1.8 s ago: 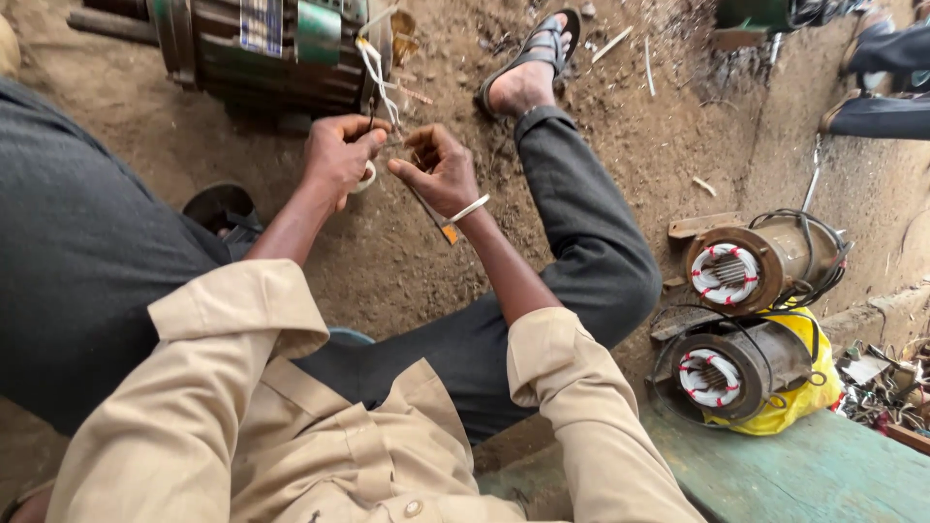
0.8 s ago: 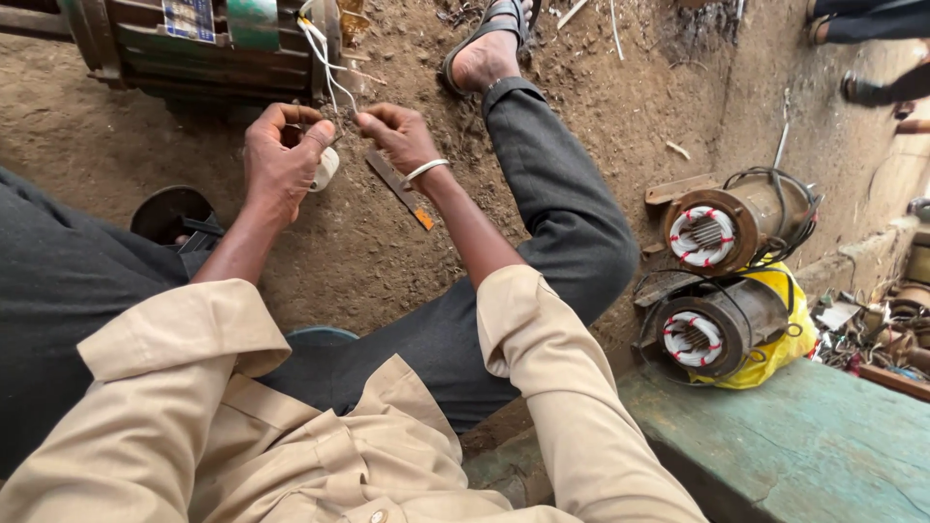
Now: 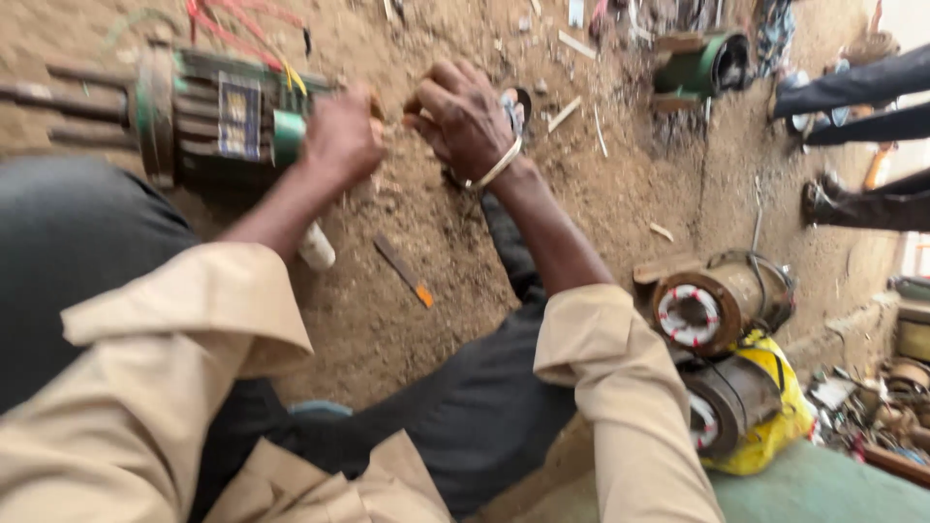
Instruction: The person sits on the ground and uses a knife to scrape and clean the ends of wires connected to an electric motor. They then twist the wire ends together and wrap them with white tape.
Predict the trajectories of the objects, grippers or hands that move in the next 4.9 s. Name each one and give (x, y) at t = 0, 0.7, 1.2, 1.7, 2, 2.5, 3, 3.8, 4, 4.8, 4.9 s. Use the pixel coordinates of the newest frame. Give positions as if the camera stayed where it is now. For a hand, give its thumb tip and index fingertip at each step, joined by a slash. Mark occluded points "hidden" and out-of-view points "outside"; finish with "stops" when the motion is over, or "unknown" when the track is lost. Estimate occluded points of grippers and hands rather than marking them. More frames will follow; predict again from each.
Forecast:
white motor lead wires with copper ends: (356, 147) (375, 149) (371, 164) (362, 161) (368, 158) (396, 174) (394, 174) (401, 174) (398, 182) (414, 172) (412, 167)
left hand: (362, 139)/(363, 117) (397, 107)/(398, 115) (402, 118)/(397, 115) (394, 118)/(394, 124) (393, 119)/(392, 122) (396, 136)/(393, 135) (389, 137)/(385, 134) (393, 139)/(396, 137) (398, 141)/(400, 139) (417, 132)/(407, 134) (416, 122)/(410, 127)
right hand: (405, 118)/(422, 110) (411, 87)/(395, 38) (396, 76)/(382, 35) (396, 91)/(394, 64) (410, 118)/(412, 90) (398, 113)/(398, 81) (398, 112)/(398, 105) (417, 135)/(416, 123) (412, 148)/(414, 143) (431, 131)/(436, 142) (431, 131)/(432, 142)

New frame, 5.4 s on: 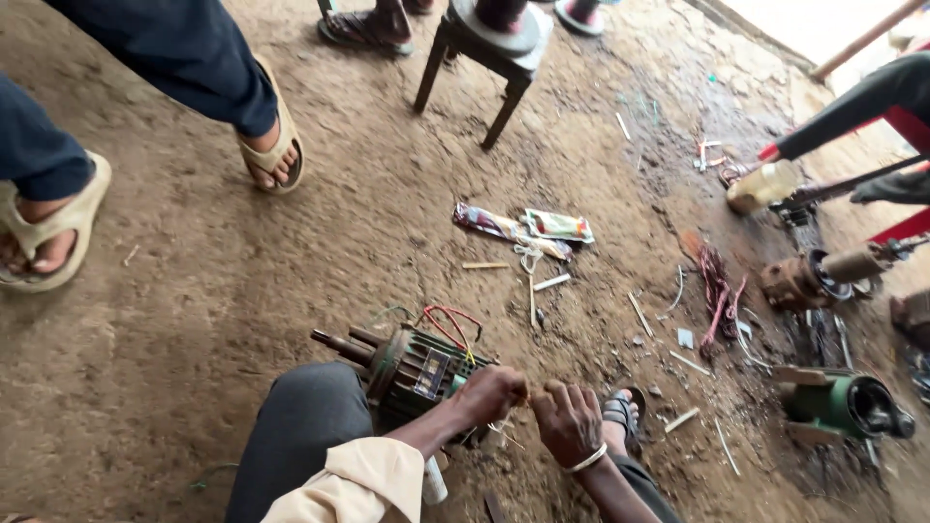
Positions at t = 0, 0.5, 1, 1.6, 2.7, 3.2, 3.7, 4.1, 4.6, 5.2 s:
white cylindrical capacitor with black leads: (433, 479) (433, 479) (433, 479) (433, 479) (433, 479) (421, 506) (445, 508) (457, 484) (515, 479) (491, 489)
left hand: (518, 389)/(519, 401) (517, 391)/(520, 389) (479, 453)/(485, 423) (451, 451)/(441, 442) (424, 466)/(424, 445) outside (447, 508)/(454, 480) (478, 491)/(457, 473) (507, 485)/(500, 504) (467, 498)/(454, 499)
right hand: (532, 400)/(538, 395) (530, 402)/(529, 400) (538, 394)/(540, 391) outside unknown

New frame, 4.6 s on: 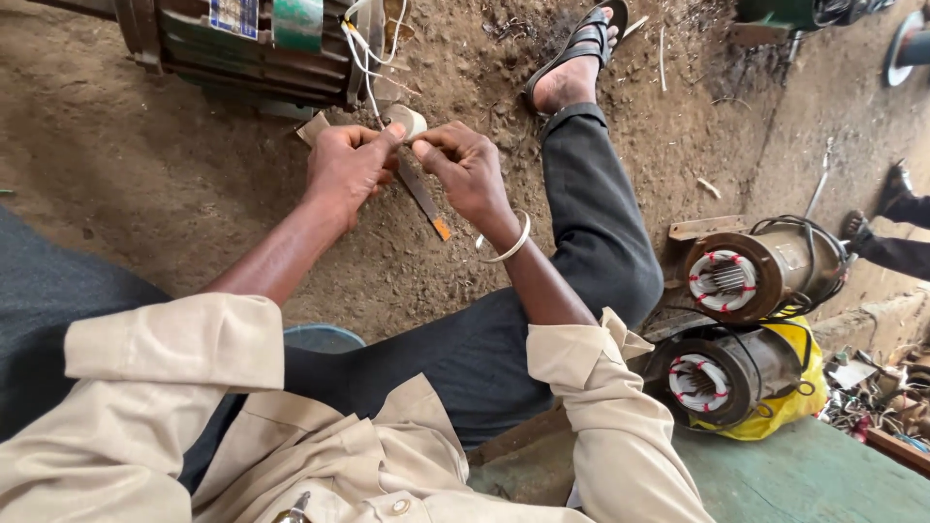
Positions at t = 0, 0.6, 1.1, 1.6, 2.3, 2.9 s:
white cylindrical capacitor with black leads: (405, 122) (374, 138) hidden hidden hidden hidden
white motor lead wires with copper ends: (365, 61) (365, 61) (367, 75) (358, 70) (385, 74) (381, 78)
left hand: (397, 132)/(390, 156) (344, 151)/(325, 153) (398, 138)/(399, 136) (392, 117)/(396, 116) (387, 116)/(386, 117) (387, 118)/(383, 118)
right hand: (419, 147)/(416, 144) (434, 130)/(432, 129) (409, 117)/(415, 112) (406, 99)/(402, 103) (409, 127)/(415, 98) (403, 116)/(397, 130)

